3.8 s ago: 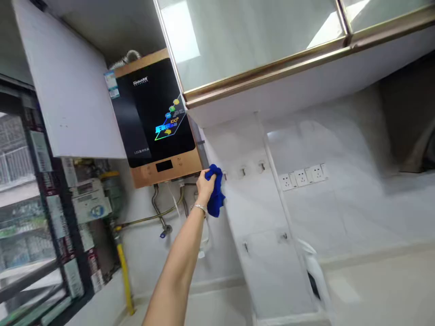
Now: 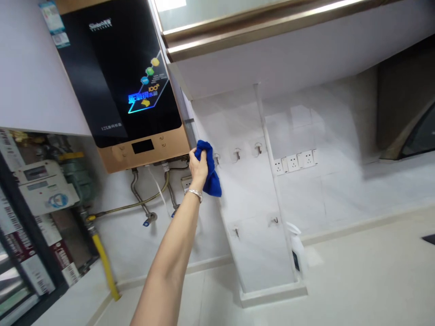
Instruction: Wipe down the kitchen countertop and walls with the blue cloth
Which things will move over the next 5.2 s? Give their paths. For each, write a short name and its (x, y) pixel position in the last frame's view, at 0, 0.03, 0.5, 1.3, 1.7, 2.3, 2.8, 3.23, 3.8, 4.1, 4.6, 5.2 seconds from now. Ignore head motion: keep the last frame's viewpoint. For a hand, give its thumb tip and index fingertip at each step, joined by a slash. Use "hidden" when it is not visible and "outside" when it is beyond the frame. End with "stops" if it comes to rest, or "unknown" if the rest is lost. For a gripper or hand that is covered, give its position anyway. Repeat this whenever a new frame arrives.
blue cloth: (209, 169) (209, 167) (218, 197) (234, 267) (230, 243) (234, 260) (237, 309) (221, 247) (227, 236) (230, 229) (230, 237) outside
left hand: (202, 151)/(198, 149) (202, 149)/(197, 147) (214, 185)/(208, 177) (232, 249)/(228, 238) (226, 226)/(221, 219) (233, 246)/(226, 234) (235, 282)/(232, 280) (212, 234)/(210, 228) (228, 223)/(219, 216) (232, 219)/(218, 210) (224, 226)/(217, 220) outside

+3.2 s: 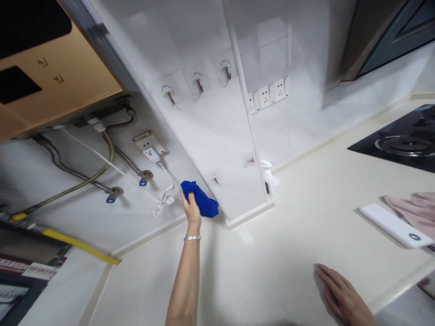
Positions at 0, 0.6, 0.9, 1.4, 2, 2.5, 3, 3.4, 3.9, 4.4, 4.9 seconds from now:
blue cloth: (201, 199) (205, 188) (206, 181) (208, 189) (262, 274) (275, 254) (240, 179) (209, 165) (238, 159) (240, 186) (256, 115)
left hand: (189, 191)/(187, 186) (203, 177)/(192, 172) (207, 172)/(189, 167) (200, 180)/(191, 177) (255, 256)/(248, 249) (238, 248)/(240, 244) (217, 246)/(212, 238) stops
right hand: (325, 289)/(315, 271) (324, 292)/(314, 272) (323, 292)/(314, 273) (324, 290)/(314, 272) (294, 280)/(289, 259) (272, 246)/(271, 241) (235, 174)/(244, 155) (208, 172)/(202, 165) (240, 164)/(232, 159) (238, 185)/(233, 175) (252, 107)/(253, 88)

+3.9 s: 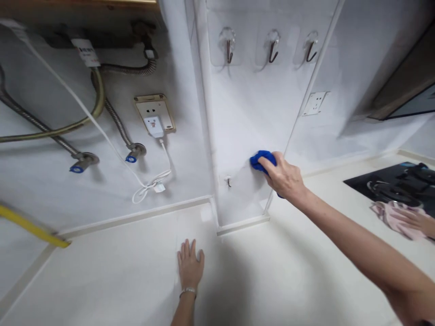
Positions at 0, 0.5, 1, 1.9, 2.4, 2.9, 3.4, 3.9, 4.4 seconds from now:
blue cloth: (263, 163) (252, 194) (322, 117) (280, 163) (296, 190) (268, 180) (285, 194) (257, 181) (256, 218)
right hand: (264, 170)/(255, 161) (250, 192)/(247, 179) (323, 105)/(336, 80) (275, 166)/(273, 158) (294, 178)/(291, 166) (264, 167)/(266, 159) (284, 171)/(285, 159) (250, 182)/(252, 169) (256, 211)/(253, 198)

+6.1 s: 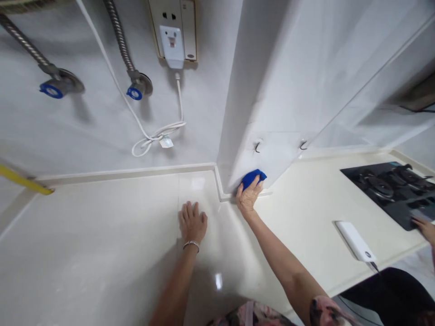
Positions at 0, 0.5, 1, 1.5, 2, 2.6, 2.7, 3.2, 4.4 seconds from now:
blue cloth: (252, 179) (233, 214) (254, 259) (247, 262) (257, 281) (255, 262) (265, 244) (276, 196) (243, 210)
left hand: (202, 214)/(196, 204) (203, 216)/(198, 207) (247, 246)/(249, 238) (236, 254)/(233, 243) (279, 274)/(268, 250) (262, 242)/(258, 229) (238, 217)/(233, 207) (228, 197)/(215, 183) (228, 207)/(217, 188)
right hand: (241, 185)/(256, 175) (231, 226)/(233, 205) (266, 260)/(259, 228) (260, 258)/(262, 237) (264, 248)/(254, 252) (268, 242)/(265, 244) (286, 221)/(278, 224) (284, 183)/(279, 184) (240, 206)/(237, 206)

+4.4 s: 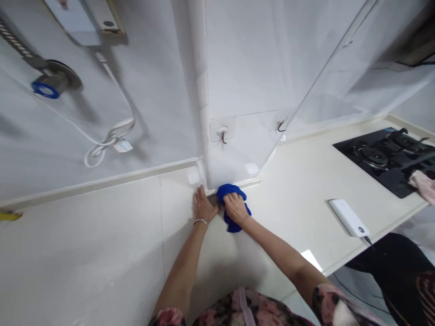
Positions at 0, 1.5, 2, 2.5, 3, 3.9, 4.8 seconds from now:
blue cloth: (231, 205) (221, 201) (207, 230) (200, 233) (205, 198) (201, 176) (202, 202)
left hand: (216, 203)/(202, 186) (188, 209)/(179, 196) (187, 225)/(200, 214) (193, 221)/(196, 217) (206, 188)/(201, 181) (197, 164)/(197, 158) (202, 190)/(203, 184)
right hand: (228, 202)/(225, 201) (210, 204)/(204, 204) (210, 218)/(204, 210) (245, 237)/(243, 226) (269, 254)/(264, 239) stops

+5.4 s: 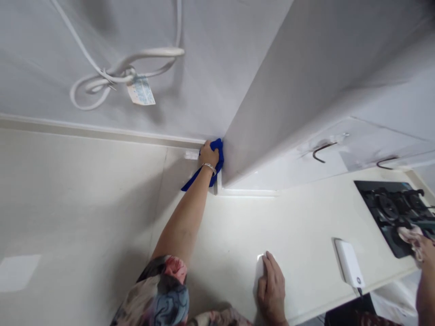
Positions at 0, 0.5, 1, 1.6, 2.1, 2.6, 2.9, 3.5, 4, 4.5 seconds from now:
blue cloth: (212, 163) (210, 184) (210, 200) (212, 170) (209, 172) (205, 200) (204, 208) (224, 211) (264, 207) (262, 205)
left hand: (216, 149)/(214, 144) (214, 175)/(215, 168) (215, 187)/(215, 181) (215, 155)/(214, 150) (214, 163)/(213, 156) (215, 186)/(213, 179) (217, 201)/(216, 187) (234, 198)/(229, 189) (279, 203)/(285, 199) (266, 201)/(276, 198)

